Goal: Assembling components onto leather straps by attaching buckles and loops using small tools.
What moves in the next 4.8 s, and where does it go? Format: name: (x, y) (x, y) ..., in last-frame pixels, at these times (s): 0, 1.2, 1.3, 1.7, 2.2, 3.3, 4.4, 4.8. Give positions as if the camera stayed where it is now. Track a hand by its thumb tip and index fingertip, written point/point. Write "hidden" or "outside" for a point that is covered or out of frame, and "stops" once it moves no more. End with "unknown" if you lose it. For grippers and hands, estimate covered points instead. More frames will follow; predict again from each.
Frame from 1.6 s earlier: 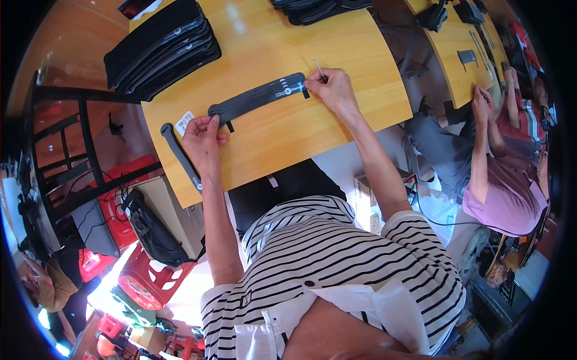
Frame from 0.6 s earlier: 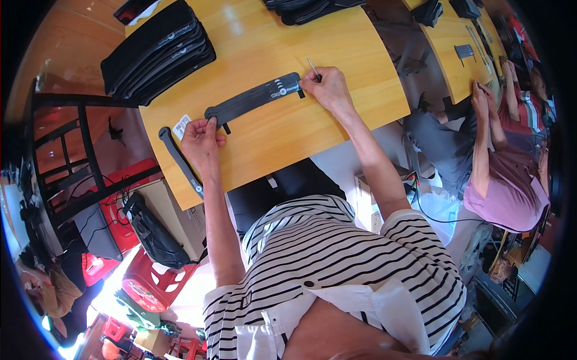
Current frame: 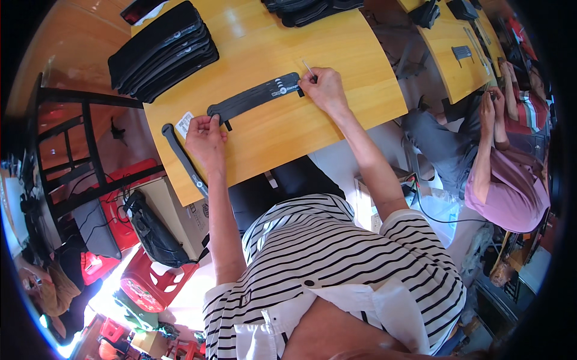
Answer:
small yellow-handled screwdriver: (314, 77) (284, 62) (286, 61) (286, 61) hidden (271, 211) (259, 197) (257, 193)
narrow stack of black logo straps: (184, 159) (184, 159) (184, 159) (184, 159) (185, 152) (193, 191) (184, 221) (193, 231)
black strap with white logo: (257, 100) (246, 118) stops
right hand: (301, 81)/(305, 84) (272, 61)/(273, 56) (277, 63)/(274, 55) (275, 60)/(274, 55) (253, 135)/(252, 132) (270, 211)/(245, 193) (265, 201)/(240, 184) (257, 197)/(242, 171)

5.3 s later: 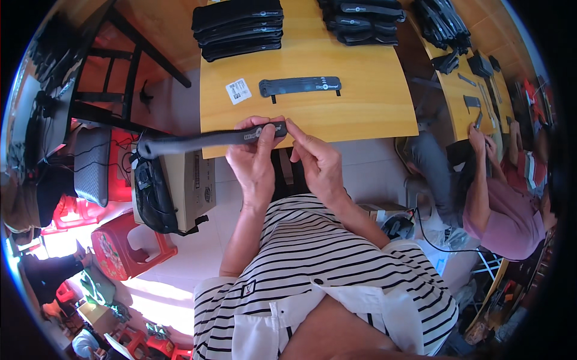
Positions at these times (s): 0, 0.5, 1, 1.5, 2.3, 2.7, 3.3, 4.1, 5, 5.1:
small yellow-handled screwdriver: (292, 144) (291, 144) (300, 143) (291, 150) (276, 160) (271, 161) (281, 164) (295, 168) (370, 153) (384, 152)
narrow stack of black logo straps: (216, 138) (224, 164) (224, 114) (237, 111) (234, 124) (234, 118) (247, 181) (277, 180) (268, 172) (264, 181)
black strap with white logo: hidden hidden hidden hidden hidden hidden hidden hidden (331, 148) (345, 151)
left hand: (270, 126)/(265, 119) (275, 132)/(267, 126) (271, 129)/(270, 124) (272, 134)/(272, 132) (261, 162)/(263, 166) (253, 161)/(256, 173) (251, 206)/(251, 223) (279, 176)/(276, 199) (229, 177)/(229, 203) (212, 187)/(212, 213)
right hand: (300, 145)/(292, 120) (293, 145)/(286, 126) (305, 146)/(293, 131) (303, 152)/(279, 143) (278, 165)/(262, 152) (275, 166)/(257, 152) (263, 215)/(270, 200) (286, 174)/(300, 184) (364, 132)/(373, 147) (377, 132)/(387, 147)

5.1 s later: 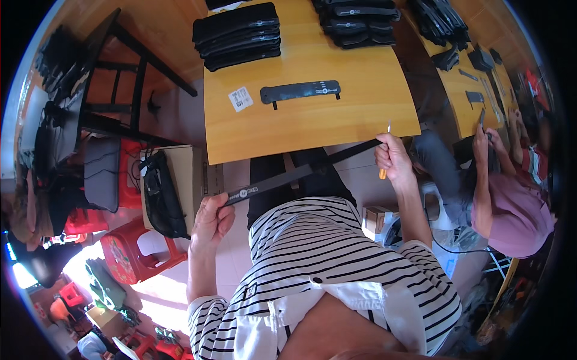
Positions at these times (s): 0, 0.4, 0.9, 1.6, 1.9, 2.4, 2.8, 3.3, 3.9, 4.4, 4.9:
small yellow-handled screwdriver: (386, 153) (398, 153) (413, 149) (407, 154) (393, 162) (363, 135) (361, 111) (357, 96) stops
narrow stack of black logo straps: (267, 184) (266, 199) (261, 191) (223, 124) stops
black strap with white logo: (347, 153) (357, 160) (371, 153) (381, 154) (349, 180) (314, 152) (306, 118) (304, 101) stops
left hand: (217, 191)/(217, 216) (205, 209)/(208, 233) (179, 199)/(186, 221) (218, 159)/(237, 165) (251, 164)/(272, 176) (290, 163)/(291, 166) (270, 123)/(270, 125) (263, 107)/(263, 105) stops
right hand: (378, 133)/(389, 147) (391, 137)/(400, 148) (411, 132)/(418, 145) (396, 153)/(404, 156) (374, 164)/(373, 159) (347, 144)/(344, 134) (344, 113)/(346, 113) (343, 97)/(343, 99) stops

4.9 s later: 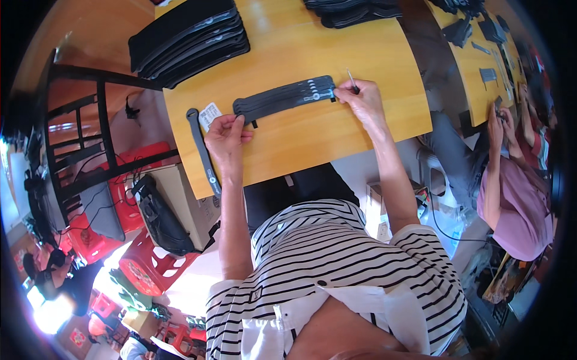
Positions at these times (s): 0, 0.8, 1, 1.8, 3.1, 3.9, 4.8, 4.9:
small yellow-handled screwdriver: (355, 89) (350, 88) (351, 88) (351, 87) (349, 85) (344, 79) (313, 59) (313, 59)
right hand: (334, 91)/(336, 93) (332, 91)/(335, 93) (333, 91)/(335, 94) (333, 91)/(334, 94) (333, 88)/(335, 90) (331, 85)/(334, 87) (298, 57)/(300, 53) (299, 57)/(301, 54)

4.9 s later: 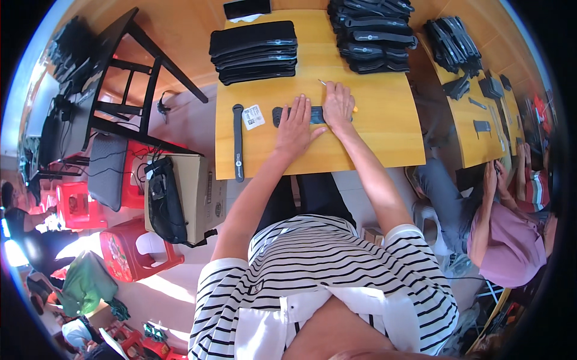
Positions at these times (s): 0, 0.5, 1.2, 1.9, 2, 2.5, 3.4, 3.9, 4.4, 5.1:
small yellow-handled screwdriver: (338, 95) hidden hidden (298, 190) (299, 190) (299, 189) hidden hidden hidden hidden
narrow stack of black logo straps: (238, 142) (238, 135) (247, 158) (243, 158) (244, 158) (239, 157) (231, 181) (233, 190) (227, 169) (230, 158)
right hand: (329, 92)/(330, 90) (335, 106)/(337, 104) (278, 182)/(277, 172) (301, 191)/(286, 172) (302, 190)/(287, 171) (299, 192)/(287, 167) (295, 183)/(290, 159) (295, 178)/(293, 156) (306, 177)/(293, 160) (305, 173)/(298, 157)

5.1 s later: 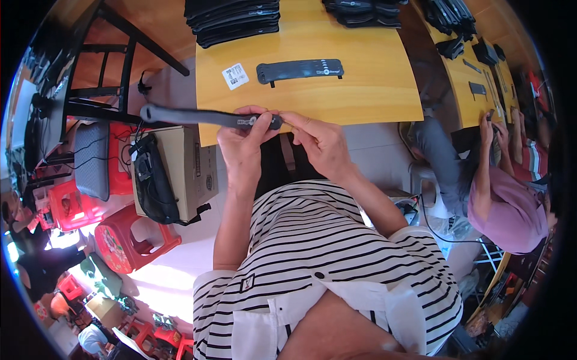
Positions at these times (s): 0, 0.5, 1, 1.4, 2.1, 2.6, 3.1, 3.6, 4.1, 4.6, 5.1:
small yellow-handled screwdriver: hidden hidden hidden hidden (273, 158) (269, 162) (280, 173) (297, 166) (291, 163) (314, 166) (429, 149)
narrow stack of black logo straps: (212, 117) (237, 105) (243, 107) (233, 105) (230, 133) (230, 133) (256, 154) (271, 178) (278, 175) (284, 173) (166, 176)
black strap with white logo: hidden hidden hidden hidden hidden hidden hidden hidden hidden (295, 164) (400, 140)
left hand: (265, 113)/(261, 109) (277, 126)/(276, 124) (267, 119)/(276, 123) (261, 121)/(271, 124) (259, 159)/(259, 169) (250, 163)/(254, 177) (254, 180)/(253, 200) (264, 176)/(266, 198) (272, 161)/(275, 185) (277, 161)/(275, 191) (129, 203)/(137, 224)
right hand: (297, 128)/(288, 110) (308, 143)/(288, 131) (304, 145)/(283, 133) (300, 150)/(279, 138) (273, 162)/(259, 151) (273, 165)/(255, 156) (263, 185)/(275, 173) (286, 172)/(300, 178) (278, 165)/(291, 173) (304, 152)/(315, 164) (432, 129)/(436, 145)

